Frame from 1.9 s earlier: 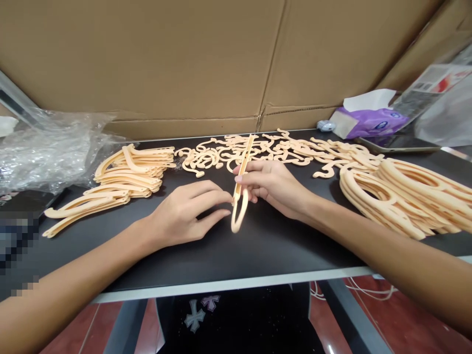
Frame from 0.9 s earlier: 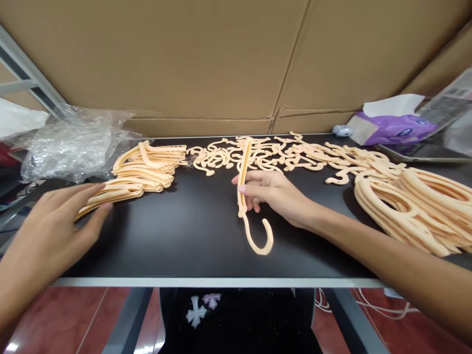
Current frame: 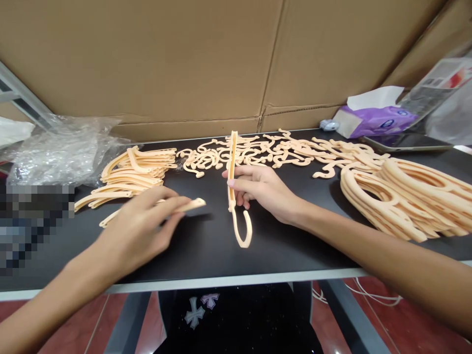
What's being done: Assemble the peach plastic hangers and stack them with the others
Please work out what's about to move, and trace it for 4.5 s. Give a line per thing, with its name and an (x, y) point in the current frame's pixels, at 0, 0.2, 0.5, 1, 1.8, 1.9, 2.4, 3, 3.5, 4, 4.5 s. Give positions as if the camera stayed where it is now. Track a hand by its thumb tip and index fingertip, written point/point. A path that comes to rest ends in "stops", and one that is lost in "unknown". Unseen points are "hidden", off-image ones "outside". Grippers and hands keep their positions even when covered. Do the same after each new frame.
peach hanger with hook: (232, 203) (236, 192) (233, 188) (244, 201) (213, 168) (210, 169) (215, 178) (221, 184) (228, 186) (227, 189) (227, 190)
peach hanger arm piece: (176, 208) (219, 209) (220, 205) (223, 200) (226, 194) (229, 184) (245, 168) (262, 164) (269, 161) (269, 163) (269, 169)
peach hanger arm piece: (124, 211) (133, 207) stops
left hand: (183, 210)/(193, 202) (225, 215)/(231, 215) (227, 199)/(229, 181) (232, 201)/(242, 196) (210, 176)/(211, 166) (208, 174)/(210, 168) (215, 184)/(215, 179) (226, 191)/(220, 193) (221, 194)/(231, 186) (218, 197)/(226, 193) (219, 196)/(221, 194)
right hand: (226, 183)/(223, 181) (231, 173)/(228, 175) (229, 172)/(231, 175) (227, 186)/(234, 195) (234, 194)/(231, 195) (237, 186)/(234, 187) (236, 173)/(239, 172) (240, 172)/(240, 171) (240, 173)/(240, 171) (239, 177)/(237, 176) (241, 177)/(236, 179)

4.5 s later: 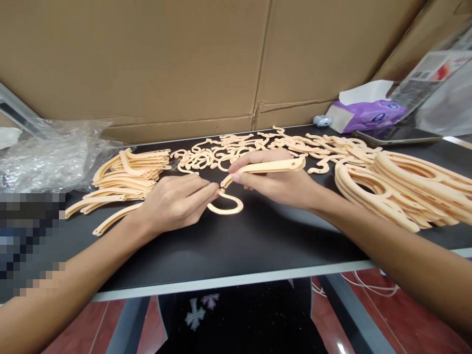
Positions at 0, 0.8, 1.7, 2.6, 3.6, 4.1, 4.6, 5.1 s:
peach hanger with hook: (221, 190) (219, 192) (219, 190) (217, 186) (199, 157) (210, 169) (208, 173) (208, 173)
peach hanger arm piece: (262, 167) (257, 178) (257, 170) (256, 168) (232, 173) (235, 182) (238, 187) (238, 187)
left hand: (213, 196)/(216, 194) (210, 196)/(211, 200) (216, 197)/(212, 201) (213, 190)/(209, 197) (199, 162)/(202, 164) (201, 183)/(203, 177) (192, 270)/(209, 235) (191, 267)/(208, 235)
right hand: (234, 176)/(229, 179) (235, 181)/(227, 188) (234, 181)/(231, 186) (230, 178)/(234, 179) (232, 169)/(234, 166) (229, 184)/(240, 192) (244, 234)/(234, 216) (246, 239)/(236, 218)

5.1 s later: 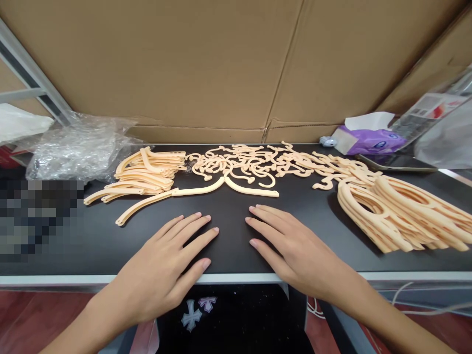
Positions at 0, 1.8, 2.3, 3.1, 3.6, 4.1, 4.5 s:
peach hanger with hook: (225, 177) (207, 182) (195, 189) stops
peach hanger arm piece: (251, 192) (239, 195) (231, 195) (230, 199) stops
peach notched hanger end piece: hidden (321, 183) (291, 176) (270, 199) (269, 199) (267, 200) (273, 200)
left hand: (202, 261)/(219, 233) (243, 197)/(243, 197) (234, 196)/(234, 199) (242, 201)/(234, 205) stops
right hand: (255, 240)/(246, 221) (319, 185)/(318, 189) (279, 177)/(277, 181) (262, 198)/(259, 205) (260, 198)/(260, 207) stops

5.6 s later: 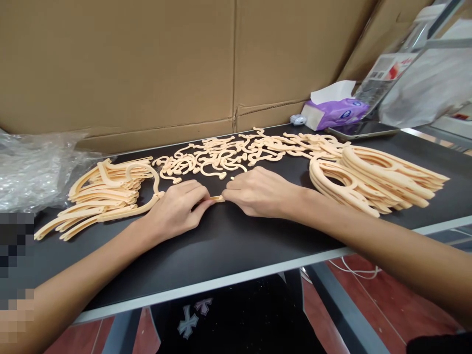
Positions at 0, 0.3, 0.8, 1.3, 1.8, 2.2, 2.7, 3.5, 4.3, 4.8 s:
peach hanger with hook: (157, 195) (156, 197) (155, 194) (158, 129) (127, 149) (59, 116) (156, 150) (204, 176) (191, 193) (184, 207)
peach hanger arm piece: (199, 201) (198, 201) (198, 192) (191, 152) (169, 167) (102, 147) hidden hidden hidden (75, 267)
peach notched hanger end piece: (242, 194) (242, 193) (243, 181) (248, 158) (221, 167) (132, 160) hidden hidden hidden (46, 282)
peach notched hanger end piece: hidden hidden hidden hidden hidden hidden hidden hidden (268, 160) (256, 162)
left hand: (213, 200)/(206, 205) (213, 200)/(207, 205) (206, 194)/(206, 193) (196, 185)/(198, 183) (160, 152)/(185, 151) (107, 129)/(131, 138) (165, 164)/(166, 139) (207, 192)/(188, 187) (202, 194)/(192, 198) (214, 209)/(206, 213)
right hand: (235, 195)/(236, 202) (233, 196)/(235, 202) (230, 184)/(230, 188) (242, 155)/(240, 162) (231, 167)/(228, 165) (249, 164)/(239, 160) (249, 165)/(242, 163) (262, 160)/(253, 156) (266, 163)/(266, 168) (251, 160)/(241, 156)

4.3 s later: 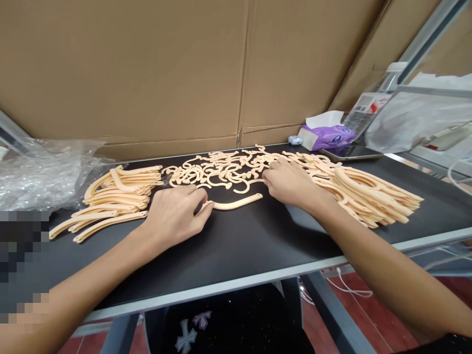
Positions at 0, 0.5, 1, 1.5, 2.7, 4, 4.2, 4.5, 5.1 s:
peach hanger with hook: (201, 201) (194, 213) (192, 215) (188, 216) (171, 208) (163, 217) stops
peach hanger arm piece: hidden (97, 263) (93, 265) (94, 263) (129, 246) (124, 232) (125, 232) (124, 234) (123, 241)
peach notched hanger end piece: hidden (72, 274) (61, 282) (62, 281) (65, 273) (67, 236) (66, 237) (64, 240) (58, 257)
peach notched hanger end piece: (270, 175) (261, 176) (249, 181) (227, 188) (250, 173) (243, 186) stops
left hand: (211, 202)/(201, 206) (222, 217)/(214, 220) (218, 217)/(216, 221) (216, 199)/(212, 204) (215, 214)/(218, 213) (210, 215)/(216, 221) stops
right hand: (268, 178)/(268, 182) (257, 173)/(247, 170) (248, 183)/(245, 183) (233, 194)/(240, 192) (230, 194)/(240, 196) (226, 212)/(241, 211) (226, 211)/(241, 212) (227, 209)/(241, 213) (230, 207)/(245, 211)

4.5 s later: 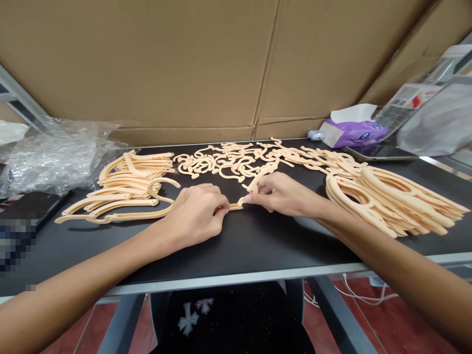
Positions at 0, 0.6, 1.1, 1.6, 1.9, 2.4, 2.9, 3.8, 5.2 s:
peach hanger with hook: (174, 204) (174, 203) (175, 202) (176, 201) (175, 201) (174, 200) (178, 200) (204, 138) (204, 150)
peach hanger arm piece: (135, 216) (134, 224) (135, 223) (134, 226) (133, 225) (135, 217) (140, 212) (166, 160) (171, 164)
peach notched hanger end piece: (79, 217) (73, 233) (70, 233) (72, 229) (72, 232) (76, 223) (79, 215) (74, 166) (102, 165)
peach notched hanger end piece: (258, 178) (258, 179) (261, 180) (262, 182) (261, 183) (260, 175) (264, 183) (276, 166) (264, 148)
left hand: (224, 207)/(226, 214) (223, 207)/(227, 213) (223, 206)/(226, 214) (222, 206)/(227, 212) (221, 207)/(225, 212) (222, 203)/(225, 207) (226, 204)/(227, 209) (231, 191)/(229, 199) (221, 162)/(223, 169)
right hand: (240, 201)/(253, 206) (243, 200)/(257, 205) (243, 200)/(264, 207) (244, 200)/(272, 206) (244, 201)/(272, 205) (248, 183)/(250, 185) (241, 200)/(239, 196) (258, 173)/(271, 183) (248, 173)/(239, 169)

